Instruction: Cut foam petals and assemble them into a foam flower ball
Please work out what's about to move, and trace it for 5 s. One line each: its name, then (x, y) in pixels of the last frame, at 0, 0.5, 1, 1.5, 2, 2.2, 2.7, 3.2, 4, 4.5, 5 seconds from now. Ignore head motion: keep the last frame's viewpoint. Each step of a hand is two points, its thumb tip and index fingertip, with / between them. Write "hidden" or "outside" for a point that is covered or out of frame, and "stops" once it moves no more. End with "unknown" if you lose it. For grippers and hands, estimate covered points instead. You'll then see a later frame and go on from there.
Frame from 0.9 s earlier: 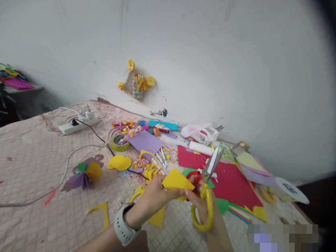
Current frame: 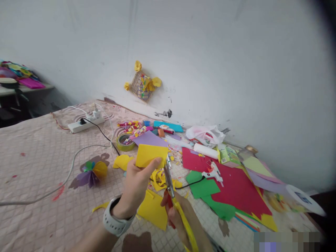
scissors with yellow and red handles: (172, 194) (178, 192) (177, 192) (177, 192) (180, 191) stops
folded yellow foam piece: (152, 156) (160, 165) (161, 167) (160, 167) (160, 164) (160, 165) (159, 164) stops
left hand: (160, 158)/(159, 158) (171, 168)/(169, 169) (170, 168)/(171, 168) (169, 168)/(170, 168) (172, 169)/(170, 172) (171, 167)/(169, 171) (171, 167)/(169, 169) (170, 166)/(168, 166) (171, 167)/(169, 165) (170, 166)/(168, 167) (170, 167)/(168, 168)
right hand: (170, 209)/(163, 209) (176, 209)/(168, 206) (175, 210)/(164, 202) (175, 209)/(165, 203) (178, 208)/(172, 205) (177, 208)/(173, 206) (176, 205)/(173, 206) (175, 204)/(173, 208) (174, 204)/(174, 209) (174, 203)/(172, 206) (178, 205)/(176, 206)

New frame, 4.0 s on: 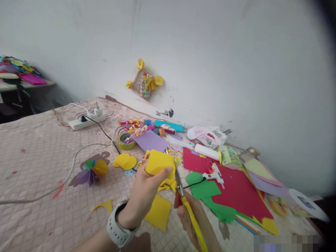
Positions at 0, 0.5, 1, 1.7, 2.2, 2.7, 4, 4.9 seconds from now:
scissors with yellow and red handles: (181, 192) (181, 192) (183, 192) (191, 201) (214, 193) (218, 193) (177, 198) (182, 197)
folded yellow foam piece: (161, 164) (160, 164) (161, 162) (159, 161) (185, 195) (185, 192) (150, 158) (162, 169)
left hand: (173, 168)/(171, 166) (172, 167)/(170, 168) (172, 168)/(169, 169) (169, 167)/(167, 168) (191, 211)/(187, 213) (194, 208)/(193, 210) (164, 162)/(164, 164) (177, 174)/(173, 178)
right hand: (176, 206)/(175, 211) (176, 205)/(173, 208) (180, 208)/(177, 208) (192, 226)/(186, 214) (191, 200)/(195, 197) (193, 198)/(195, 193) (174, 218)/(168, 215) (181, 220)/(169, 210)

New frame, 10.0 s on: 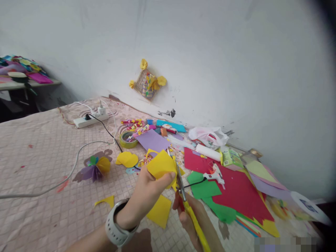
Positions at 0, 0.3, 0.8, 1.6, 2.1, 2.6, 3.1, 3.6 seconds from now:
scissors with yellow and red handles: (183, 194) (183, 194) (182, 194) (183, 194) (182, 195) (187, 199) (208, 191) (212, 191)
folded yellow foam piece: (162, 166) (161, 166) (161, 166) (160, 166) (159, 166) (154, 158) (184, 192) (182, 189)
left hand: (176, 171)/(175, 172) (176, 173)/(174, 172) (174, 174)/(171, 173) (175, 174)/(173, 172) (171, 176)/(171, 172) (166, 167)/(165, 167) (188, 209)/(187, 209) (191, 196)/(189, 201)
right hand: (181, 214)/(176, 214) (181, 213)/(178, 214) (181, 212)/(179, 215) (181, 211)/(178, 215) (178, 211)/(178, 217) (189, 226)/(186, 216) (186, 197)/(189, 191) (190, 195)/(192, 196)

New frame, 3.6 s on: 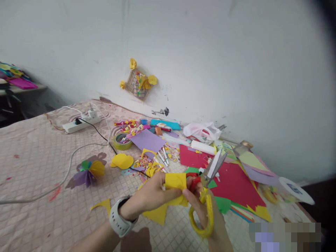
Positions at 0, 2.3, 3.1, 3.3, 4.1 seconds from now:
scissors with yellow and red handles: (204, 184) hidden (224, 185) (223, 183) (222, 182)
folded yellow foam piece: (176, 185) hidden (187, 189) stops
left hand: (183, 191)/(182, 196) (176, 181)/(180, 169) (181, 182)/(175, 186) (183, 183)/(174, 189) (185, 186)/(174, 189)

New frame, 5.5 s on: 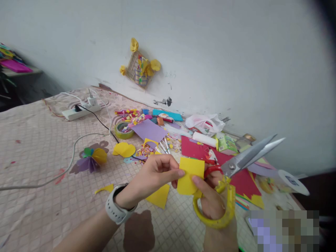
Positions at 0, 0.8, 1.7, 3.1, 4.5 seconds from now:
scissors with yellow and red handles: (227, 172) (218, 174) (181, 192) stops
folded yellow foam piece: (191, 176) (183, 177) (147, 144) (159, 157) (159, 157)
left hand: (189, 173)/(178, 177) (192, 176)/(183, 179) (155, 145)/(156, 140) (168, 160)/(167, 160) (169, 159)/(168, 158)
right hand: (192, 175)/(197, 169) (185, 176)/(188, 174) (174, 209)/(171, 200) (179, 204)/(170, 201) (174, 203)/(175, 207)

